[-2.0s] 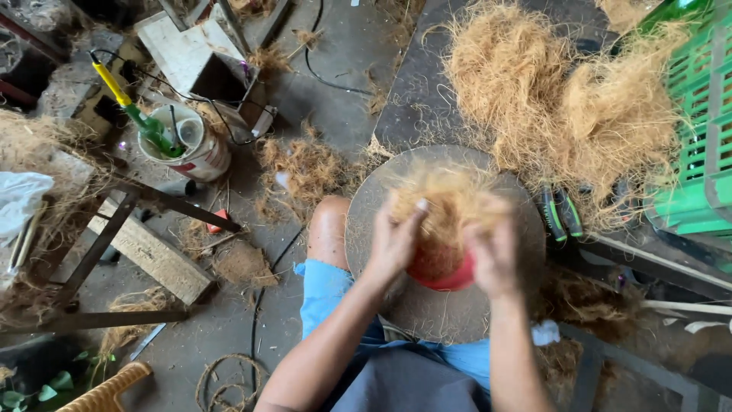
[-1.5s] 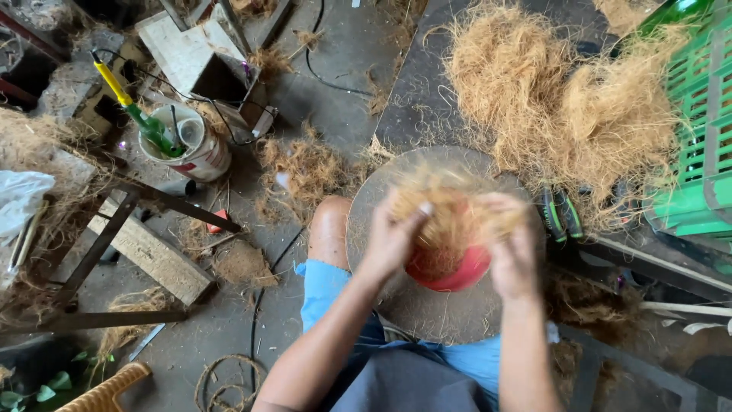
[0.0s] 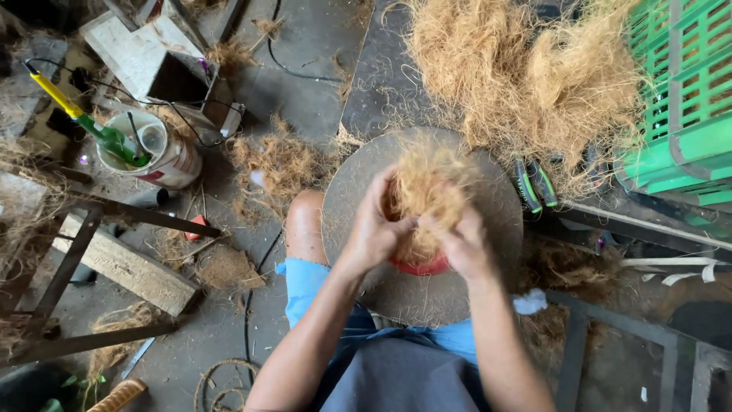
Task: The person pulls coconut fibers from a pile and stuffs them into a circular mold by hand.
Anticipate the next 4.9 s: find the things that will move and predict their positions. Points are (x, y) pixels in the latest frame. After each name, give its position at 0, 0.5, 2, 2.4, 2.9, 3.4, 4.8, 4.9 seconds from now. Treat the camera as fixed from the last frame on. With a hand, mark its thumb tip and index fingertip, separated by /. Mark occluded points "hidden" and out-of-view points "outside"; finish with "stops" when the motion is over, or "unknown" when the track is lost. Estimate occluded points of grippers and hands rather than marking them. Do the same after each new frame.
handful of tan coconut fibers: (430, 192) (436, 225) (424, 209) (428, 208) (433, 208) (443, 205) (425, 208) (433, 202)
left hand: (426, 222)/(406, 160) (415, 242)/(425, 201) (417, 207)/(411, 197) (386, 192)/(386, 199) (407, 231)/(384, 194) (361, 192)/(353, 182) (413, 207)/(399, 200) (422, 211)/(410, 203)
right hand: (427, 226)/(444, 238) (443, 212)/(455, 162) (480, 210)/(477, 184) (469, 207)/(473, 211) (494, 195)/(501, 178) (524, 198)/(524, 195) (429, 196)/(436, 193) (438, 181)/(445, 177)

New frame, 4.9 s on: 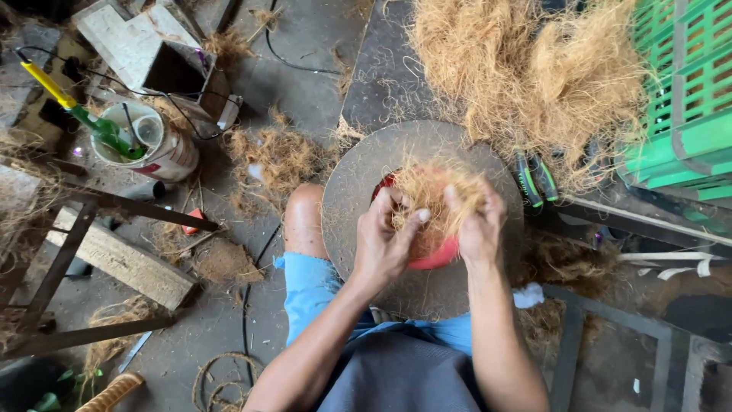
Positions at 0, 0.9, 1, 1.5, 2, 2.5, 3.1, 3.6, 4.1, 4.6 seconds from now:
handful of tan coconut fibers: (433, 200) (440, 202) (442, 212) (422, 206) (421, 201) (457, 195) (458, 197) (459, 194) (413, 196) (431, 192)
left hand: (422, 209)/(410, 201) (431, 206)/(411, 172) (435, 213)/(422, 214) (407, 173)/(406, 176) (382, 167)/(375, 169) (380, 190)/(375, 185) (409, 201)/(409, 197) (405, 192)/(392, 179) (379, 180)/(377, 174) (370, 177)/(363, 155)
right hand: (438, 178)/(445, 174) (438, 187)/(446, 176) (445, 187)/(446, 166) (434, 193)/(441, 181) (419, 197)/(434, 173) (490, 189)/(505, 174) (499, 211)/(479, 189) (487, 187)/(498, 185) (473, 192)/(482, 173) (479, 196)/(488, 190)

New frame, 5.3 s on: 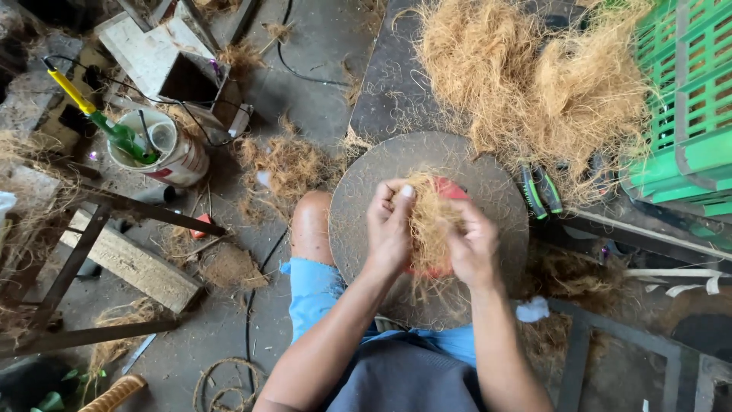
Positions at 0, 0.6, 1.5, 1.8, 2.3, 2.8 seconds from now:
handful of tan coconut fibers: (429, 223) (426, 199) (410, 201) (416, 202) (423, 210) (450, 208)
left hand: (408, 189)/(411, 184) (378, 175)/(362, 149) (383, 184)/(378, 174) (410, 202)/(392, 175) (414, 216)/(400, 174) (421, 217)/(410, 190)
right hand: (436, 218)/(436, 201) (517, 189)/(521, 169) (525, 190)/(525, 174) (453, 217)/(449, 208) (473, 202)/(480, 196) (469, 196)/(483, 188)

